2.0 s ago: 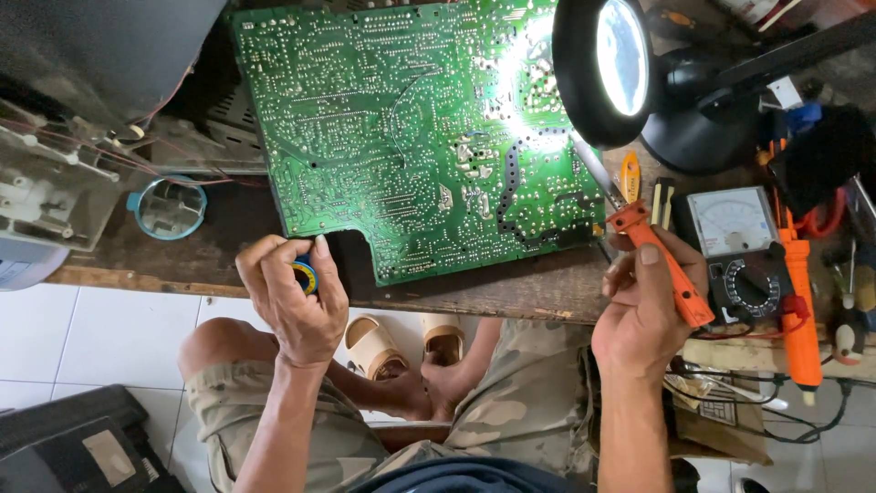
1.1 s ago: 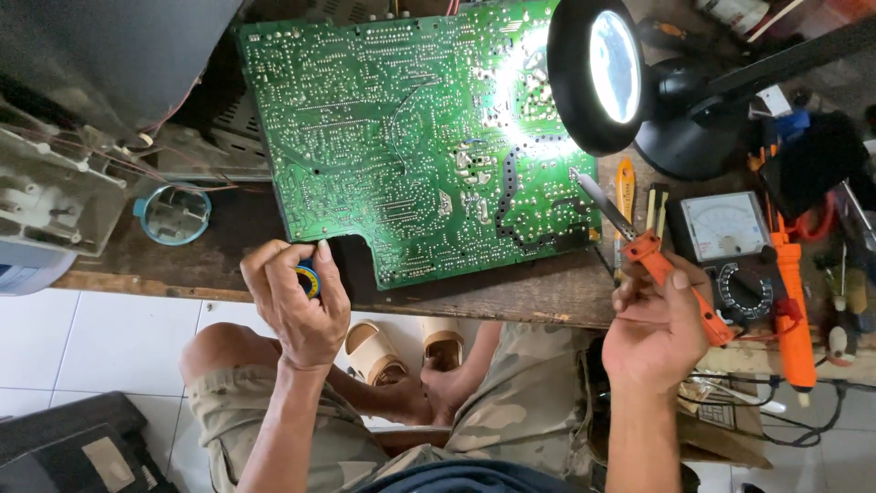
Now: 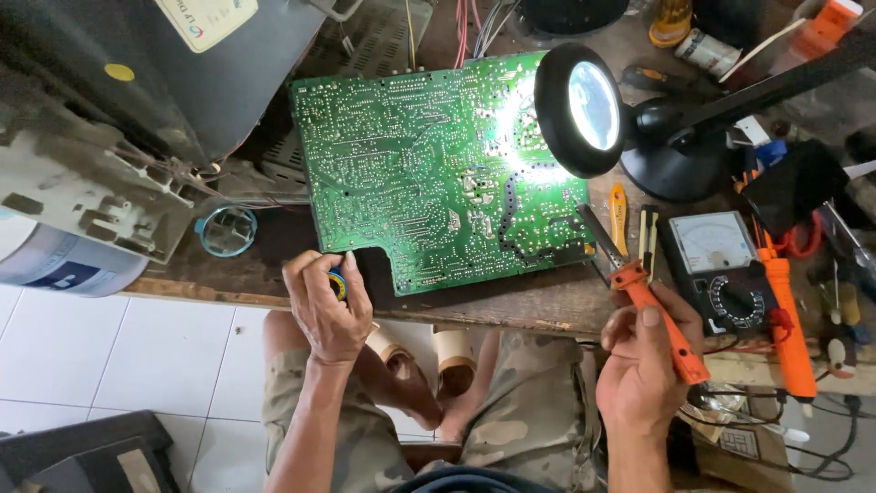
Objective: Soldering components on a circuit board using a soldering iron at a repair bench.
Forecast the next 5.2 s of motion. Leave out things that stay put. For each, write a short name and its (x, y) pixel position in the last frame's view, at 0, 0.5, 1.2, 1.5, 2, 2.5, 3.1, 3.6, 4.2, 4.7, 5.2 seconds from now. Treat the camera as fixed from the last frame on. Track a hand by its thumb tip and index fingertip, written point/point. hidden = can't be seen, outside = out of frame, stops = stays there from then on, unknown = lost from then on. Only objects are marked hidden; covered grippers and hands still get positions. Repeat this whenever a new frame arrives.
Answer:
orange-handled soldering iron: (639, 294) (599, 289) (621, 315) (644, 326) (608, 303) (614, 292) (607, 280) (606, 270) (602, 250) (625, 251) (546, 284)
blue and yellow solder wire spool: (335, 283) (335, 285) (336, 284) (336, 283) (338, 283) (337, 284) (337, 283) (336, 284) (337, 282) (337, 282) (461, 338)
left hand: (346, 258)/(338, 262) (345, 258)/(337, 261) (347, 258)/(336, 259) (346, 256)/(337, 260) (346, 256)/(338, 259) (347, 257)/(338, 259) (347, 257)/(339, 257) (346, 258)/(337, 258) (349, 256)/(338, 256) (350, 258)/(339, 257) (486, 314)/(480, 315)
right hand: (651, 314)/(655, 292) (609, 313)/(613, 290) (636, 341)/(641, 316) (656, 349)/(661, 322) (622, 322)/(626, 303) (621, 313)/(631, 290) (620, 303)/(625, 280) (619, 292)/(622, 271) (610, 265)/(616, 246) (638, 273)/(644, 252) (535, 325)/(547, 297)

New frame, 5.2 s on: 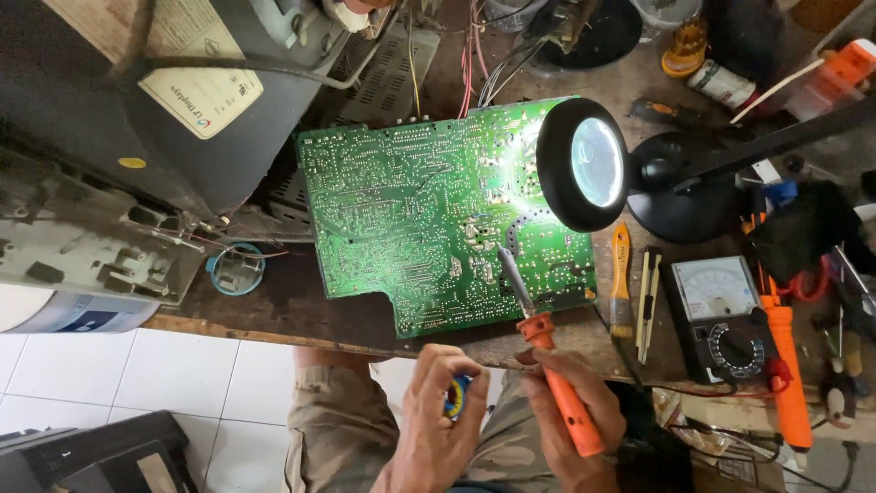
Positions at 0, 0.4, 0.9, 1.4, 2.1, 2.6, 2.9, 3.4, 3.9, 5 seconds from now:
orange-handled soldering iron: (541, 342) (530, 343) (565, 308) (584, 282) (576, 281) (575, 283) (572, 284) (572, 284) (576, 282) (567, 284)
blue and yellow solder wire spool: (456, 397) (476, 397) (461, 354) (451, 254) stops
left hand: (480, 375)/(475, 374) (505, 380)/(503, 375) (492, 335)/(480, 343) (466, 232)/(461, 239) (468, 235)/(468, 240) stops
right hand: (529, 383)/(541, 356) (523, 378)/(526, 353) (553, 343)/(566, 314) (593, 296)/(596, 278) (590, 291)/(595, 276) (588, 294)/(595, 278) (582, 294)/(593, 278) (583, 295)/(593, 281) (591, 292)/(600, 276) (574, 298)/(586, 283)

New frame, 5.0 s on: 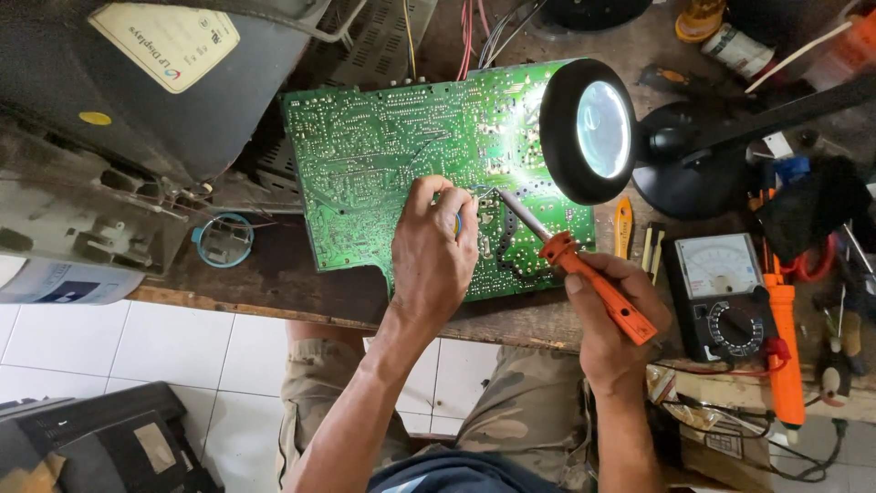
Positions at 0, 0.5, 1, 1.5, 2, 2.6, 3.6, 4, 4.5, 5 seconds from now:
orange-handled soldering iron: (569, 260) (577, 259) (591, 263) (590, 265) (582, 265) (578, 269) (579, 263) (577, 263) stops
blue and yellow solder wire spool: (456, 225) (455, 223) (457, 224) (471, 224) stops
left hand: (469, 202)/(469, 209) (468, 203)/(465, 210) (472, 202)/(470, 211) (484, 203)/(483, 214) (484, 202)/(484, 212) (485, 201)/(483, 212) stops
right hand: (576, 275)/(589, 259) (580, 275)/(596, 257) (599, 279)/(610, 260) (599, 281)/(611, 263) (589, 280)/(603, 263) (577, 284)/(597, 268) (588, 277)/(600, 261) (584, 279)/(597, 263) (562, 291)/(587, 271) (572, 287)/(594, 270)

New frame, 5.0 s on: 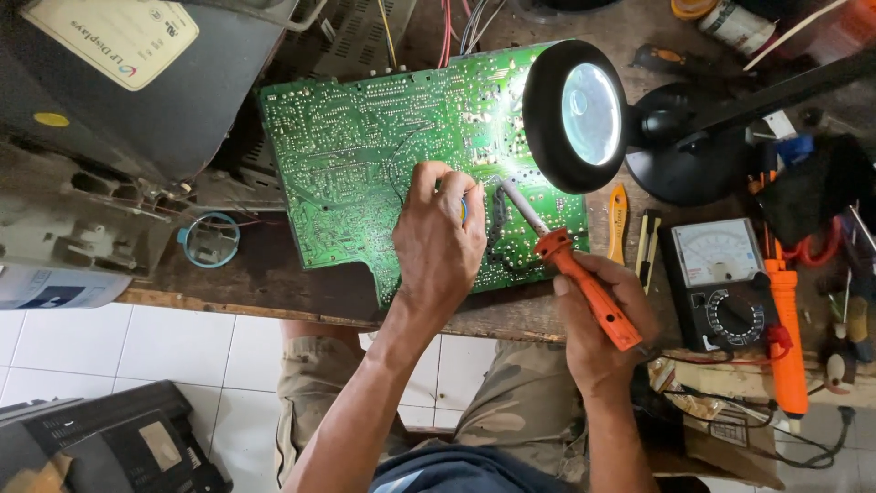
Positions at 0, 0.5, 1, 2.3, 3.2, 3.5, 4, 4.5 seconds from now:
blue and yellow solder wire spool: (463, 211) (470, 210) (473, 208) (471, 210) (474, 211) (476, 210) (362, 238) (255, 262)
left hand: (476, 187)/(471, 198) (480, 187)/(479, 199) (483, 187)/(483, 198) (482, 187)/(482, 197) (485, 188)/(485, 201) (486, 188)/(485, 200) (379, 203)/(383, 207) (268, 224)/(264, 230)
right hand: (563, 278)/(585, 261) (586, 275)/(603, 257) (582, 275)/(598, 255) (585, 276)/(602, 258) (582, 277)/(598, 259) (580, 277)/(597, 260) (577, 281)/(595, 260) (569, 284)/(591, 264)

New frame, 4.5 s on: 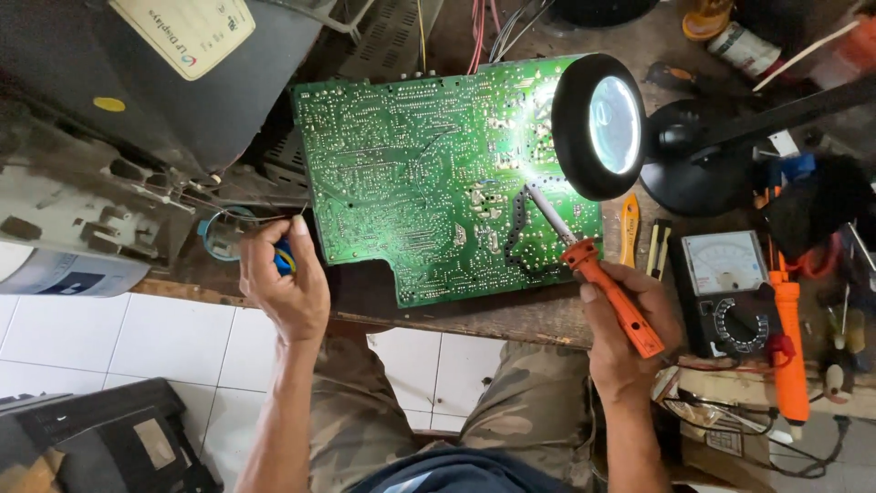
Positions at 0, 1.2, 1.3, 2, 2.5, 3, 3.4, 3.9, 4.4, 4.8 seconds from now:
orange-handled soldering iron: (590, 267) (595, 265) (596, 265) (597, 268) (604, 267) (600, 261) (600, 262) (599, 262) (600, 262) (608, 262)
right hand: (591, 289)/(612, 270) (603, 287)/(610, 268) (605, 286)/(611, 268) (609, 284)/(615, 267) (615, 286)/(621, 268) (608, 278)/(614, 261) (609, 277)/(615, 262) (610, 278)/(616, 262) (611, 279)/(617, 262) (619, 281)/(624, 263)

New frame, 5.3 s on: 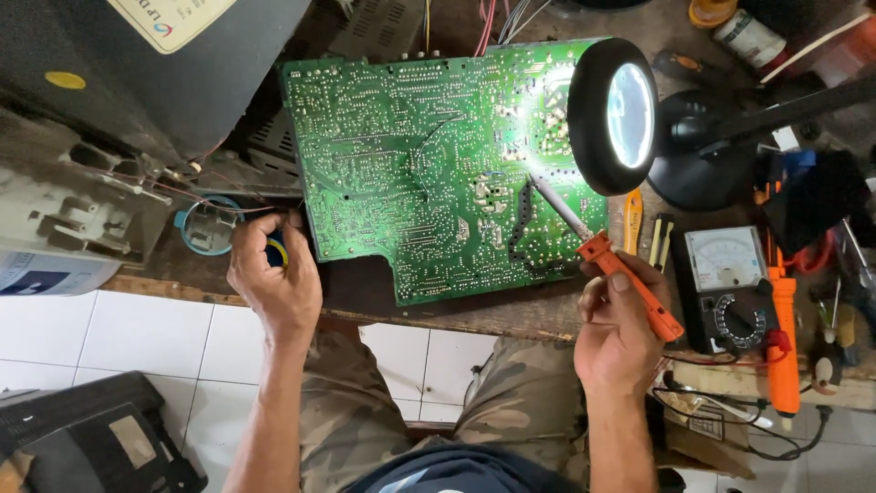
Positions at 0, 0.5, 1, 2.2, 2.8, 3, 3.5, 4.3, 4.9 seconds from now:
orange-handled soldering iron: (605, 259) (612, 270) (594, 269) (596, 272) (594, 274) (595, 274) (593, 273) (573, 258) (572, 259)
right hand: (619, 276)/(623, 258) (626, 291)/(626, 269) (608, 292)/(610, 270) (613, 294)/(616, 273) (612, 295)/(614, 274) (612, 295)/(614, 274) (611, 295)/(613, 275) (586, 284)/(590, 263) (584, 278)/(588, 260)

